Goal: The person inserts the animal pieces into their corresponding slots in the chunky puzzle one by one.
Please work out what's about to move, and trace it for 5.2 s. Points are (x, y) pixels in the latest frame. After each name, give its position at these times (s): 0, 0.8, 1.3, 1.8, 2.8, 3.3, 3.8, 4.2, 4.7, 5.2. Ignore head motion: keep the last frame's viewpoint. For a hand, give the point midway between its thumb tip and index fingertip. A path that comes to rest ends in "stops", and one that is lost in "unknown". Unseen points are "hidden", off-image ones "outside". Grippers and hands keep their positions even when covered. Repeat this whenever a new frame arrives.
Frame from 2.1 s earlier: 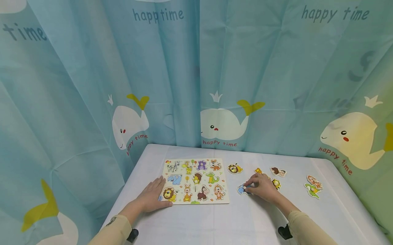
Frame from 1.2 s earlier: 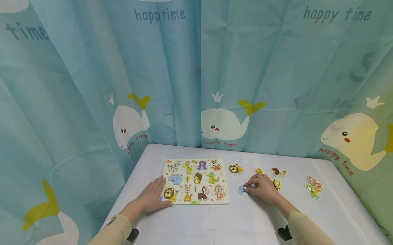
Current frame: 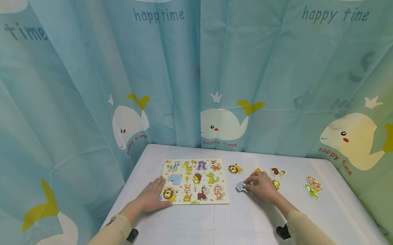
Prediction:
blue elephant puzzle piece: (242, 186) (224, 174) (203, 173) (188, 175) (175, 178) (173, 178) stops
right hand: (244, 187) (227, 175) (206, 174) (190, 176) (178, 178) (175, 179) stops

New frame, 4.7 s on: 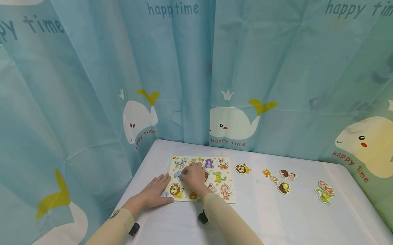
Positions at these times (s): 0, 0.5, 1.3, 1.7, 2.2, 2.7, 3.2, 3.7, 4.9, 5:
right hand: (180, 176) (180, 176) (180, 176) (180, 176) (190, 168) (204, 162) (231, 166) (274, 174) (286, 189) (286, 189)

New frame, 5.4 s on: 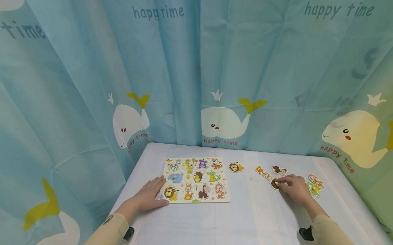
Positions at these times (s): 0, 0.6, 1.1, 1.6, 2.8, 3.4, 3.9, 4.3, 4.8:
brown hedgehog puzzle piece: (276, 184) (279, 181) (279, 182) (279, 183) (277, 181) (260, 175) (240, 171) (223, 171) (208, 173)
right hand: (278, 185) (283, 183) (282, 186) (282, 185) (279, 183) (261, 175) (241, 171) (224, 171) (209, 173)

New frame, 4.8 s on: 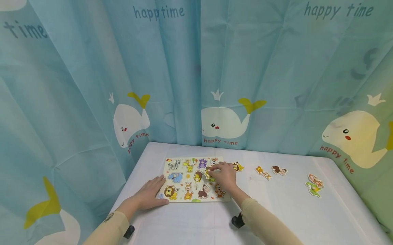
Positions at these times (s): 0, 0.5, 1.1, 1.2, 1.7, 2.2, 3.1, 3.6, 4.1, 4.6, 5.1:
brown hedgehog puzzle piece: (208, 173) (199, 176) stops
right hand: (209, 172) (200, 175) (198, 176) (198, 176) (198, 177) (197, 177) (198, 178) (198, 178) (203, 168) (215, 161) (238, 163)

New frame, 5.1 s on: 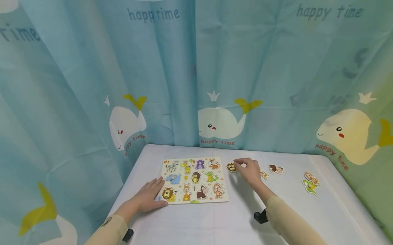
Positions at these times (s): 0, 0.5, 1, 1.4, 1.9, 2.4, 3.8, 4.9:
green crocodile puzzle piece: (309, 187) (309, 187) (309, 187) (309, 187) (308, 186) (308, 186) (293, 184) (290, 185)
right hand: (236, 163) (277, 169) (310, 178) (314, 183) (314, 188) (314, 187) (297, 185) (294, 185)

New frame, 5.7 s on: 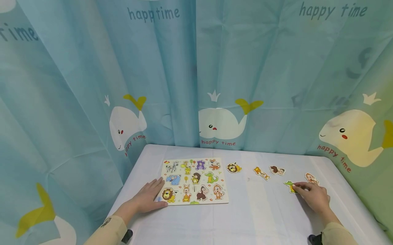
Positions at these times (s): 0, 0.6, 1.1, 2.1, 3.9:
green crocodile puzzle piece: (292, 187) (290, 184) (268, 174) (226, 171) (211, 177)
right hand: (296, 187) (294, 184) (272, 174) (227, 171) (211, 178)

